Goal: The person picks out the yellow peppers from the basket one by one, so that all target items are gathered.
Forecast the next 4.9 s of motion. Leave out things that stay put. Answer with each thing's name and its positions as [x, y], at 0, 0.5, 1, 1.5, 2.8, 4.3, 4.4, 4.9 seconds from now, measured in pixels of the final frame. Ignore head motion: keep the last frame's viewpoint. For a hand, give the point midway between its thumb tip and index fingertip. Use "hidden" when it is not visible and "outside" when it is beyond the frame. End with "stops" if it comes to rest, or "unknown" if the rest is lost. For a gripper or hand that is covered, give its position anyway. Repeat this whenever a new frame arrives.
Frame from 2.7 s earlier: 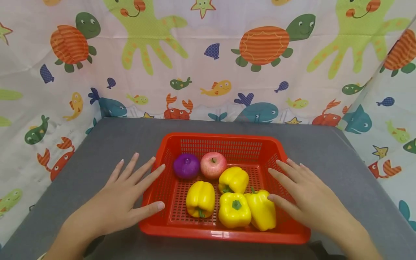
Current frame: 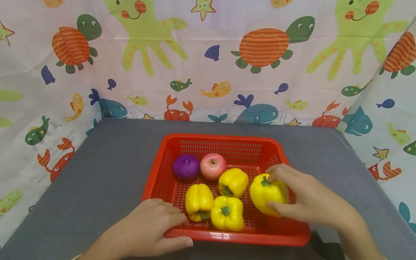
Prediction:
yellow bell pepper: [268, 194] [275, 182] [282, 170] [289, 161] [306, 152] [299, 157] [299, 157] [297, 160]
right hand: [268, 194] [276, 184] [286, 173] [294, 163] [310, 155] [300, 157] [299, 157] [297, 162]

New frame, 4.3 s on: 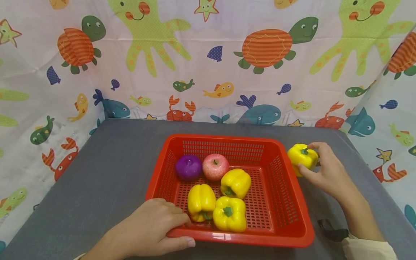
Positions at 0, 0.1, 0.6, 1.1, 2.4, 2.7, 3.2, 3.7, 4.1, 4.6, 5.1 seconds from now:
yellow bell pepper: [236, 183] [236, 183] [236, 183] [236, 183] [239, 186] [243, 190] [253, 201] [257, 210] [256, 208] [259, 207] [267, 201]
right hand: [303, 158] [302, 158] [300, 163] [298, 165] [246, 200] [248, 197] [248, 205] [253, 214] [251, 212] [251, 211] [259, 204]

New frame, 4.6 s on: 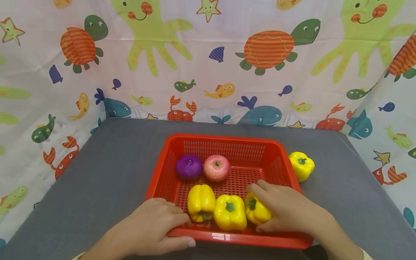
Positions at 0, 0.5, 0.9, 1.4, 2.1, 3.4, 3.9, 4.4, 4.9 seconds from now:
yellow bell pepper: [259, 207] [267, 202] [272, 198] [279, 194] [289, 189] [316, 172] [322, 166] [328, 162] [333, 159]
right hand: [252, 212] [260, 205] [263, 201] [270, 196] [282, 190] [311, 173] [318, 167] [325, 163] [331, 164]

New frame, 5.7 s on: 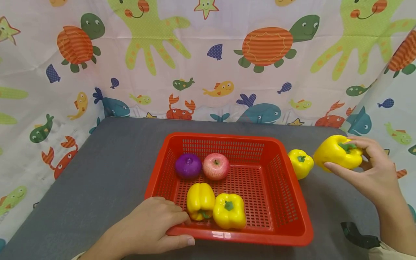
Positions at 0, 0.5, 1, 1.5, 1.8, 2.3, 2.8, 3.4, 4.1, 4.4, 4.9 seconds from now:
yellow bell pepper: [338, 154] [340, 152] [336, 151] [330, 152] [328, 153] [325, 156] [322, 158] [315, 157] stops
right hand: [336, 155] [338, 150] [336, 151] [330, 153] [329, 155] [324, 157] [321, 160] [319, 161] [314, 155] [292, 166] [249, 206]

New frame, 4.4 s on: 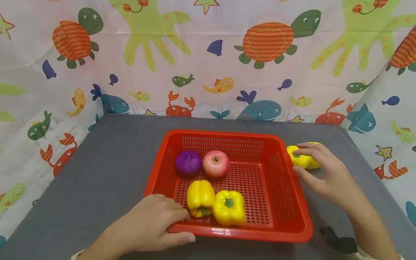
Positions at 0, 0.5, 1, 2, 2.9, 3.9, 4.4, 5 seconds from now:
yellow bell pepper: [229, 208] [229, 208] [243, 207] [248, 199] [262, 189] [285, 179] [296, 174] [304, 171]
right hand: [293, 163] [249, 204] [247, 210] [249, 205] [264, 196] [289, 187] [298, 182] [308, 177]

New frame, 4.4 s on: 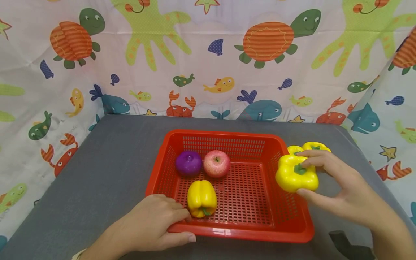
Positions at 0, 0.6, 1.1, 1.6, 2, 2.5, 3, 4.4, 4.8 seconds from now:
yellow bell pepper: [297, 173] [306, 171] [316, 169] [319, 175] [321, 180] [318, 184] [313, 187] stops
right hand: [300, 182] [309, 177] [318, 175] [319, 176] [319, 180] [315, 183] [308, 185] [305, 182] [305, 178]

